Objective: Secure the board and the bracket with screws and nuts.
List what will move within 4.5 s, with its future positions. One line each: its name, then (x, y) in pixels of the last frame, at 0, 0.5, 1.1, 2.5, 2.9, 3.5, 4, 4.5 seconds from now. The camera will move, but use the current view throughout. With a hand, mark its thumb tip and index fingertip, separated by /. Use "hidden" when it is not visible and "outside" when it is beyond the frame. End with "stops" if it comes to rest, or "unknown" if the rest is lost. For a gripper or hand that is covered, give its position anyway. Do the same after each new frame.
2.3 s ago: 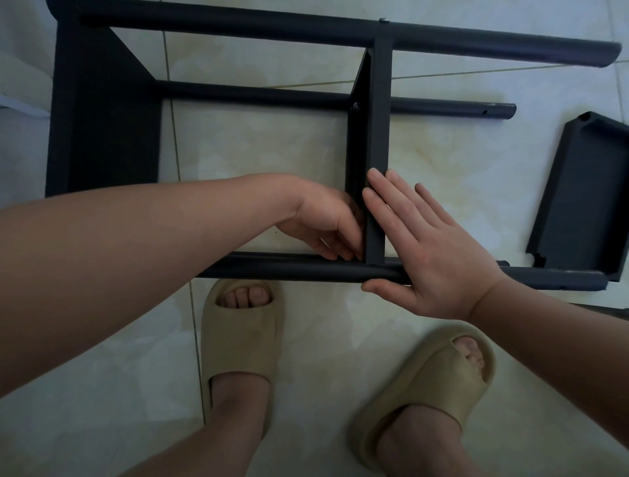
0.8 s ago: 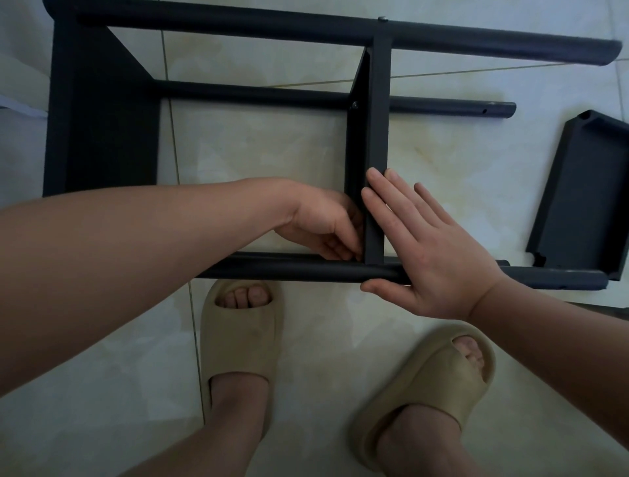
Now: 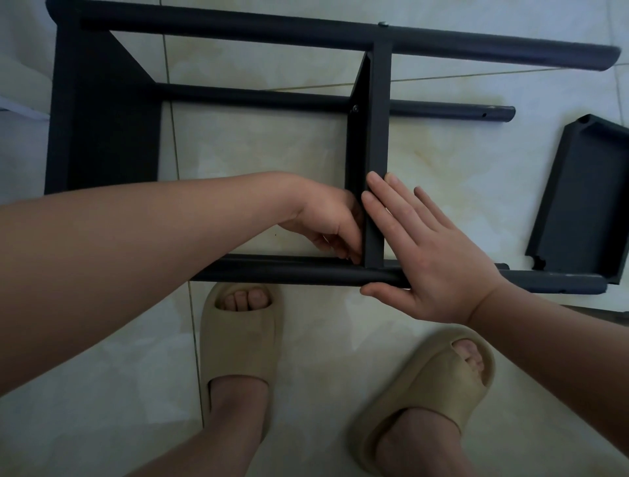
black metal shelf rack frame: (369, 158) (368, 158) (369, 159) (368, 159) (368, 159) (369, 159) (371, 172) (421, 193)
left hand: (361, 256)/(366, 256) (362, 254)/(370, 257) (362, 254)/(370, 256) (358, 257)/(368, 258) (354, 256)/(365, 258) (347, 255)/(363, 252) (310, 290)/(319, 266) (366, 168)/(364, 156)
right hand: (359, 278)/(370, 192) (360, 277)/(370, 191) (359, 277)/(370, 191) (359, 277)/(370, 191) (359, 277)/(370, 191) (361, 278)/(369, 192) (366, 284)/(367, 186) (603, 210)/(592, 123)

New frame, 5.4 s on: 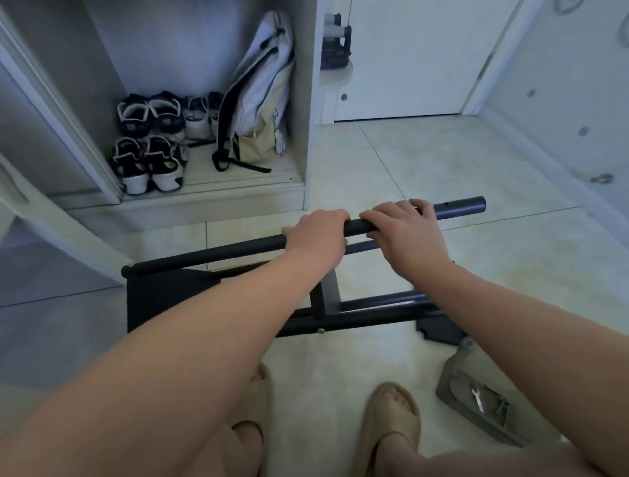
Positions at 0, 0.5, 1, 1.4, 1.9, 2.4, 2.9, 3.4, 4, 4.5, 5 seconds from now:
black metal shelf rack frame: (324, 283) (336, 236) (332, 196) (316, 195) (307, 201) (302, 198) (288, 213) (275, 212) (265, 223) stops
left hand: (337, 233)/(346, 227) (323, 180)/(327, 174) (301, 176)/(296, 171) (276, 182)/(273, 176) (292, 218)/(274, 199) (328, 221)/(323, 220) (223, 216)/(214, 215) (202, 214)/(195, 214) (192, 231)/(182, 228) (246, 272)/(218, 276) (364, 314)/(352, 304)
right hand: (378, 231)/(371, 219) (462, 193)/(489, 159) (421, 147)/(499, 67) (350, 160)/(383, 81) (347, 174)/(359, 96) (340, 180)/(346, 95) (366, 184)/(382, 144) (351, 178)/(369, 133) (346, 192)/(361, 145) (359, 222)/(383, 170) (433, 291)/(444, 254)

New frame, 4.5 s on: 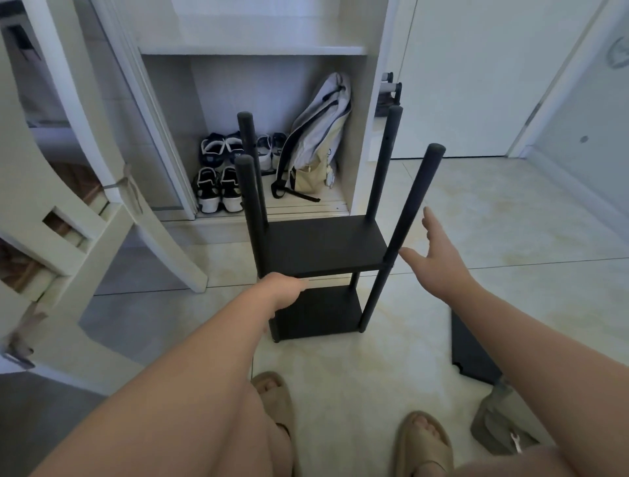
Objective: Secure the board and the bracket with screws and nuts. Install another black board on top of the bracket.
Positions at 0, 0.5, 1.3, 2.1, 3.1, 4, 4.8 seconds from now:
black metal shelf rack frame: (322, 246) (322, 246) (322, 246) (322, 246) (322, 246) (321, 243) (316, 270)
black board with notched corners: (476, 346) (476, 346) (483, 336) (527, 319) (335, 17) (371, 83) (364, 116)
left hand: (306, 281)/(280, 283) (402, 334)/(390, 324) (468, 361)/(467, 356) (470, 316)/(475, 321) (250, 75)/(245, 47) (280, 203)/(268, 201) (260, 243)/(231, 253)
right hand: (403, 248)/(426, 207) (470, 320)/(482, 287) (489, 347)/(506, 338) (560, 324)/(555, 328) (416, 121)/(416, 151) (403, 117)/(398, 119) (399, 146)/(404, 149)

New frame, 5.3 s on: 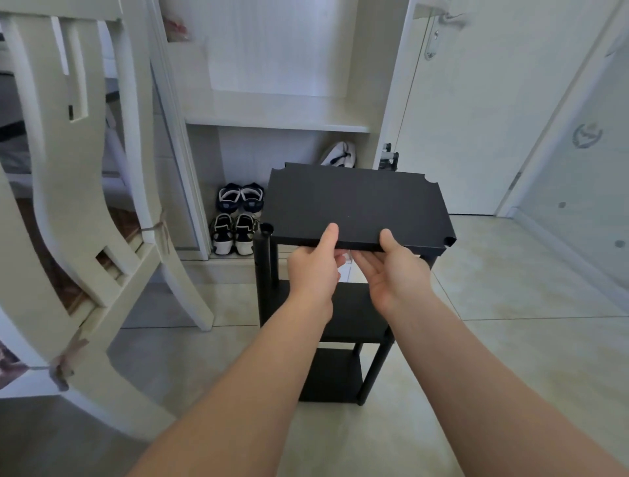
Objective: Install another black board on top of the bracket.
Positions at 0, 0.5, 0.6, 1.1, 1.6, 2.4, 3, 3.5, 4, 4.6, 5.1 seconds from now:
black board with notched corners: (356, 207) (348, 209) (347, 208) (346, 207) (345, 208) (345, 209) (343, 215) (342, 219) stops
left hand: (333, 226)/(337, 237) (328, 220)/(331, 232) (328, 221)/(332, 234) (322, 216)/(324, 229) (310, 218)/(307, 231) (308, 217)/(310, 233) (306, 226)/(300, 243) (306, 229)/(300, 243) (304, 228)/(301, 245) (303, 227)/(302, 243) (303, 233)/(300, 246)
right hand: (377, 234)/(379, 232) (374, 225)/(367, 228) (371, 227)/(365, 229) (375, 224)/(367, 233) (378, 222)/(373, 232) (380, 221)/(378, 233) (380, 226)/(376, 236) (388, 233)/(375, 245) (385, 232)/(374, 246) (385, 231)/(370, 245) (385, 233)/(369, 249)

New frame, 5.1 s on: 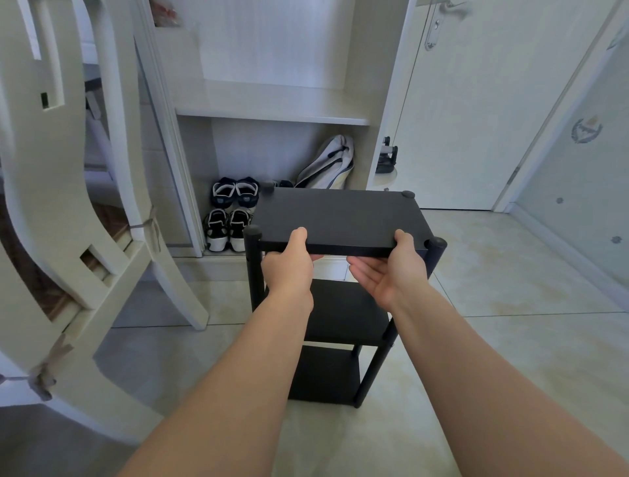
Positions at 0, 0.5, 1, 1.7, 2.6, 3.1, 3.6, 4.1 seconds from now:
black metal shelf rack frame: (334, 313) (334, 313) (334, 313) (334, 315) (327, 313) (313, 314) (311, 314) (306, 315)
black board with notched corners: (340, 219) (341, 220) (340, 221) (338, 218) (326, 213) (321, 214) stops
left hand: (302, 232)/(298, 245) (302, 231)/(298, 248) (299, 232)/(296, 250) (327, 237)/(322, 247) (305, 233)/(306, 239) (288, 230)/(289, 241) (289, 234)/(290, 241) (282, 229)/(282, 238)
right hand: (388, 232)/(370, 248) (388, 229)/(373, 246) (387, 233)/(366, 252) (421, 226)/(421, 223) (395, 241)/(398, 256) (368, 229)/(367, 245) (367, 231)/(366, 243) (360, 228)/(356, 246)

